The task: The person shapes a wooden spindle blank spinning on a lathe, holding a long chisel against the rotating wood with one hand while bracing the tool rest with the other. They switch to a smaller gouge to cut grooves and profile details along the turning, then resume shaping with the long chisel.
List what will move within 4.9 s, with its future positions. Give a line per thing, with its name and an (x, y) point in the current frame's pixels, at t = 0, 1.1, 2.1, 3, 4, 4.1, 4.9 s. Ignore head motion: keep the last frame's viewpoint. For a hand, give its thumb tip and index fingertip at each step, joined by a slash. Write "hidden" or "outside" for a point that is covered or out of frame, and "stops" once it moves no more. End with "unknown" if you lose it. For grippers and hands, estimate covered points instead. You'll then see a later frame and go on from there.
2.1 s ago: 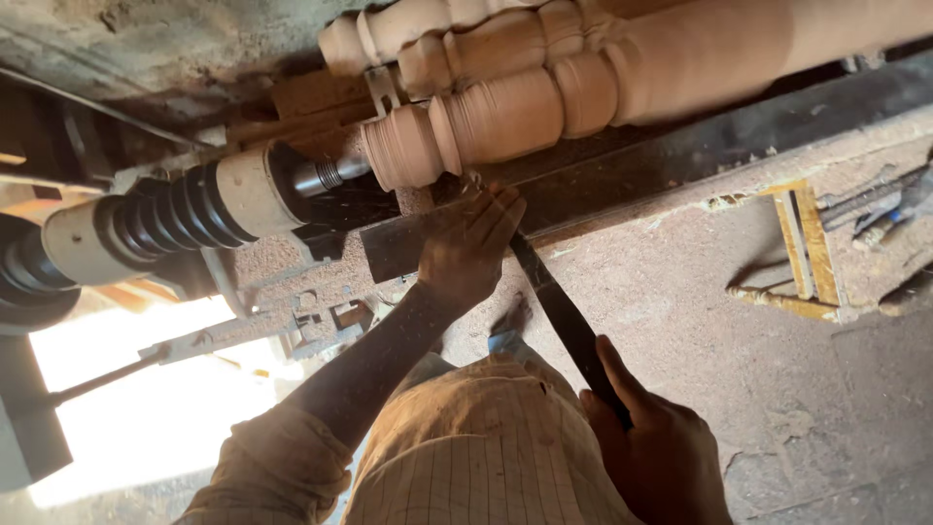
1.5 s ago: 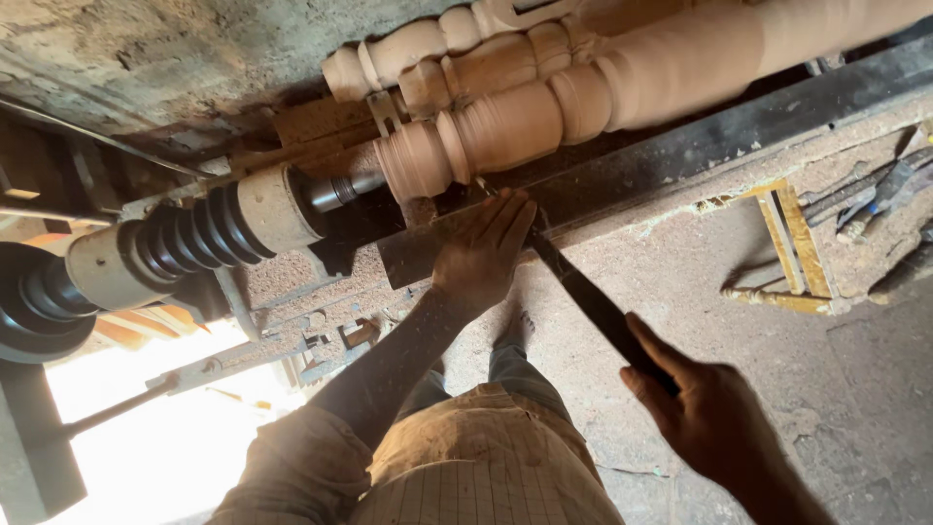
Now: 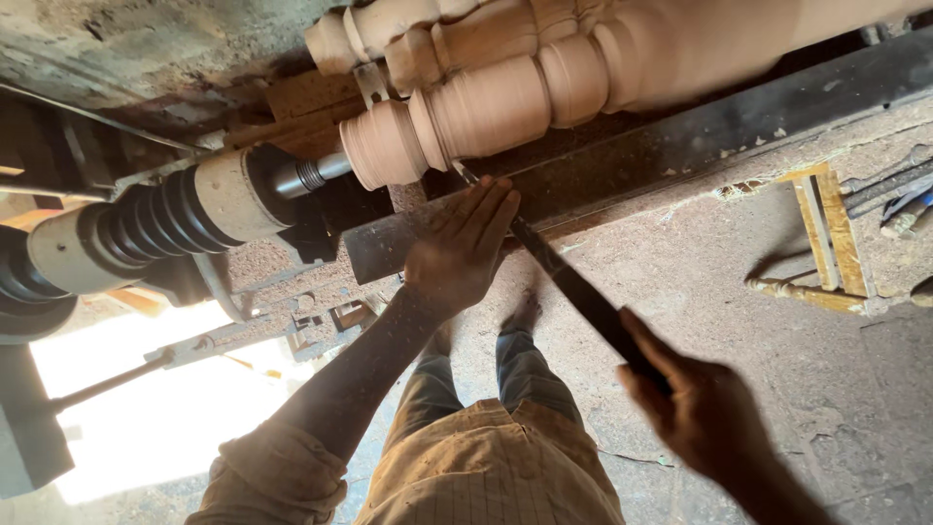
long dark flat steel chisel: (569, 280) (585, 312) (547, 328) (585, 286) (573, 291) (573, 289) (537, 313)
left hand: (514, 235)/(510, 197) (519, 237)/(537, 200) (525, 239)/(535, 198) (523, 238)/(514, 205) (504, 223)/(509, 191) (506, 223)/(510, 191) (494, 236)/(514, 200)
right hand: (617, 377)/(629, 308) (626, 417)/(649, 341) (553, 423)/(583, 356) (657, 366)/(636, 295) (632, 374)/(620, 305) (633, 375)/(619, 306) (562, 417)/(578, 346)

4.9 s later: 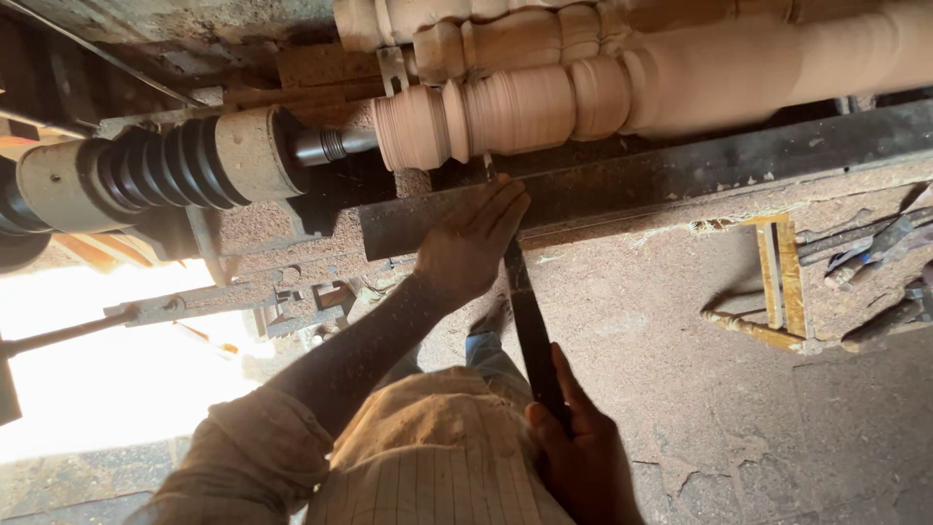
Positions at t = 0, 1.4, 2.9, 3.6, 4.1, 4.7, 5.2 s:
long dark flat steel chisel: (525, 309) (602, 277) (580, 287) (463, 322) (462, 315) (496, 308) (535, 277)
left hand: (493, 230)/(518, 198) (432, 392)/(437, 384) (436, 321)/(423, 296) (448, 244)/(458, 209) (440, 233)/(462, 202) (468, 236)/(475, 199) (484, 221)/(476, 182)
right hand: (535, 410)/(557, 345) (655, 353)/(642, 294) (621, 383)/(627, 322) (453, 425)/(491, 359) (448, 420)/(491, 352) (499, 405)/(524, 342) (570, 369)/(581, 304)

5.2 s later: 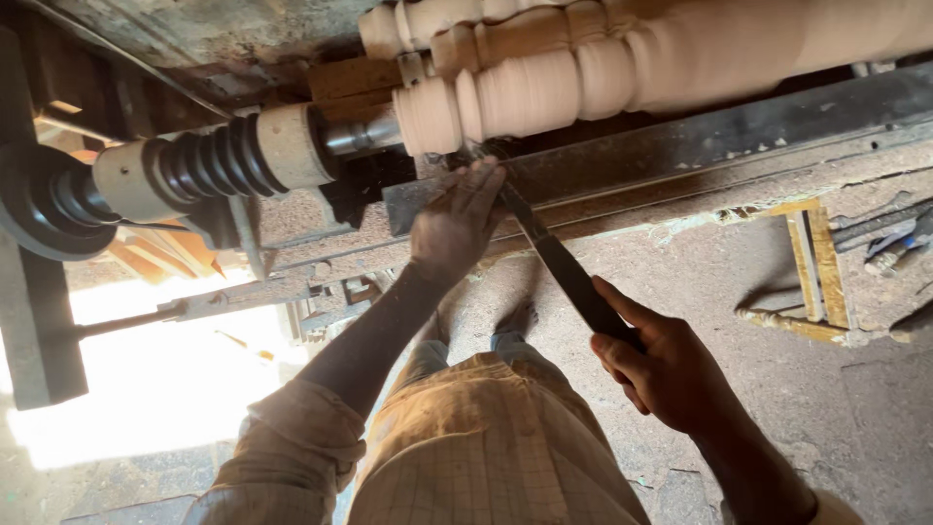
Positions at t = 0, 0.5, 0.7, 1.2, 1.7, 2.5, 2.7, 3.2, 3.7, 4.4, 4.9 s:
long dark flat steel chisel: (557, 260) (550, 265) (556, 271) (517, 288) (469, 306) (459, 308) (459, 306) (458, 297) (457, 292) (461, 290) (555, 296)
left hand: (506, 210)/(497, 172) (508, 214)/(495, 170) (514, 221)/(502, 180) (493, 225)/(504, 206) (462, 221)/(488, 193) (466, 224)/(481, 201) (466, 222)/(483, 197) (469, 218)/(487, 184) (473, 219)/(491, 177) (469, 212)/(490, 169) (529, 242)/(544, 200)
right hand: (594, 345)/(603, 284) (586, 351)/(586, 280) (587, 372)/(597, 295) (531, 400)/(558, 329) (449, 408)/(497, 346) (430, 409)/(485, 352) (426, 404)/(485, 350) (424, 392)/(480, 340) (417, 374)/(479, 323) (435, 375)/(483, 318) (568, 399)/(591, 329)

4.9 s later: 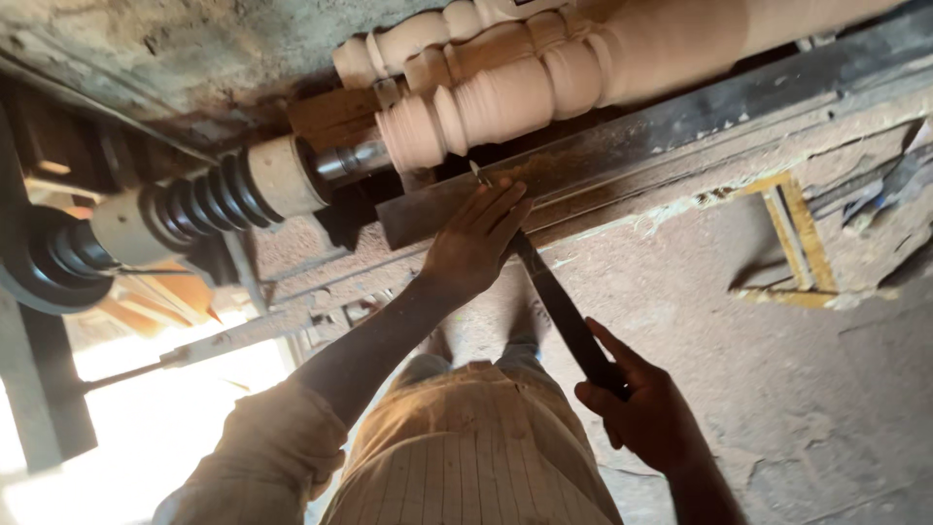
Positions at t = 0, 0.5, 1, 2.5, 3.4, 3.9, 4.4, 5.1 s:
long dark flat steel chisel: (551, 292) (592, 255) (607, 209) (565, 280) (557, 284) (541, 280) (533, 268) (526, 261)
left hand: (519, 245)/(528, 202) (546, 213)/(548, 169) (552, 193)/(528, 158) (561, 211)/(578, 171) (554, 212)/(572, 172) (563, 216)/(570, 170) (565, 213)/(572, 163) (558, 185)/(583, 138)
right hand: (577, 390)/(589, 320) (635, 336)/(639, 274) (672, 266)/(652, 213) (561, 360)/(595, 301) (550, 375)/(583, 333) (521, 364)/(560, 322) (505, 342)/(550, 306) (501, 320)/(546, 279)

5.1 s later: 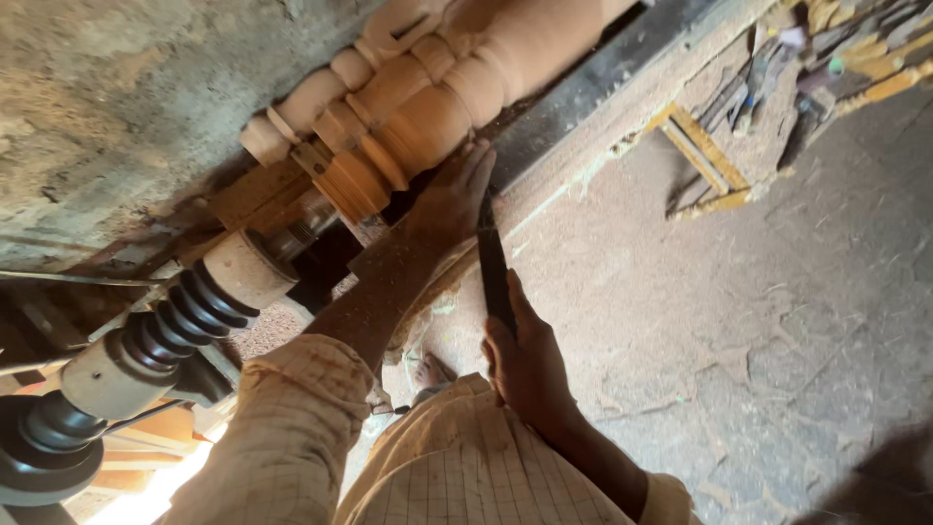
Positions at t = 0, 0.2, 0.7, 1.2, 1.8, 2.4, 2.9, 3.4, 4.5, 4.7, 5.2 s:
long dark flat steel chisel: (491, 262) (494, 257) (505, 251) (572, 227) (575, 206) (572, 213) (571, 211) (607, 246) (527, 201) (514, 194) (760, 182)
left hand: (492, 186)/(497, 139) (493, 183)/(495, 137) (494, 181)/(495, 136) (522, 205)/(518, 162) (510, 187)/(507, 153) (508, 188)/(506, 154) (522, 192)/(512, 148) (446, 374)/(419, 377) (459, 408)/(437, 413) (450, 379)/(442, 373) (534, 277)/(522, 273)
right hand: (491, 323)/(514, 272) (499, 324)/(517, 273) (512, 320)/(526, 272) (604, 306)/(597, 242) (613, 280)/(594, 221) (604, 284)/(592, 229) (611, 283)/(591, 224) (670, 291)/(671, 281) (499, 220)/(499, 217) (484, 222)/(470, 182) (730, 196)/(723, 206)

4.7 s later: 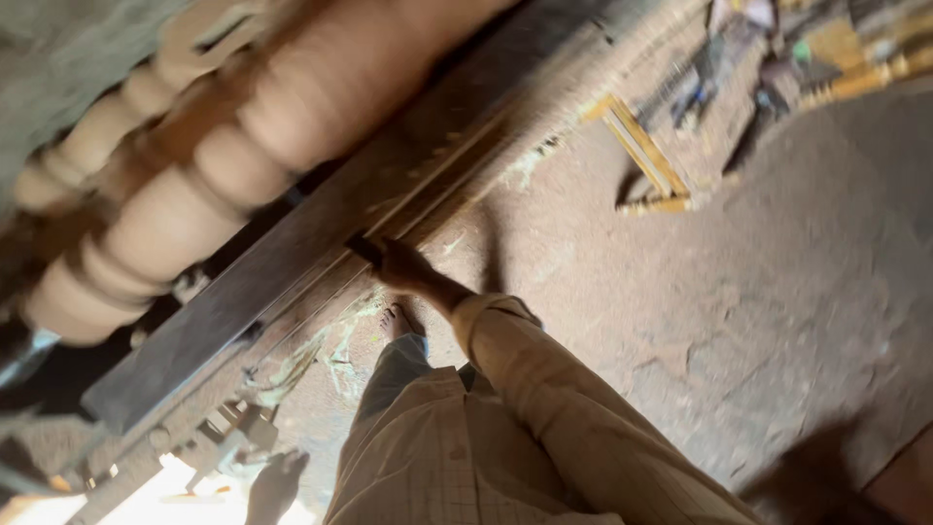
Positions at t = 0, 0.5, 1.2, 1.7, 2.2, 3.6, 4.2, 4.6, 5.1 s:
long dark flat steel chisel: (364, 249) (662, 229) (704, 82) (683, 76) stops
wide chisel with blue-banded wooden handle: (697, 102) (697, 102) (694, 100) (693, 99) (540, 247) (436, 237) (434, 207) (423, 242) (421, 265)
left hand: (321, 435)/(320, 422) (418, 320)/(411, 311) (502, 347)/(481, 342) (506, 403)/(479, 400) (455, 341)/(432, 324) (372, 245)/(371, 211) (380, 208)/(360, 186) (367, 245)/(359, 210) (356, 262)/(355, 221)
right hand: (345, 271)/(327, 222) (642, 230)/(636, 239) (683, 66)/(714, 48) (650, 117)/(661, 89) (583, 252)/(559, 226) (451, 288)/(432, 233) (465, 247)/(434, 194) (434, 307)/(417, 241) (404, 345)/(404, 273)

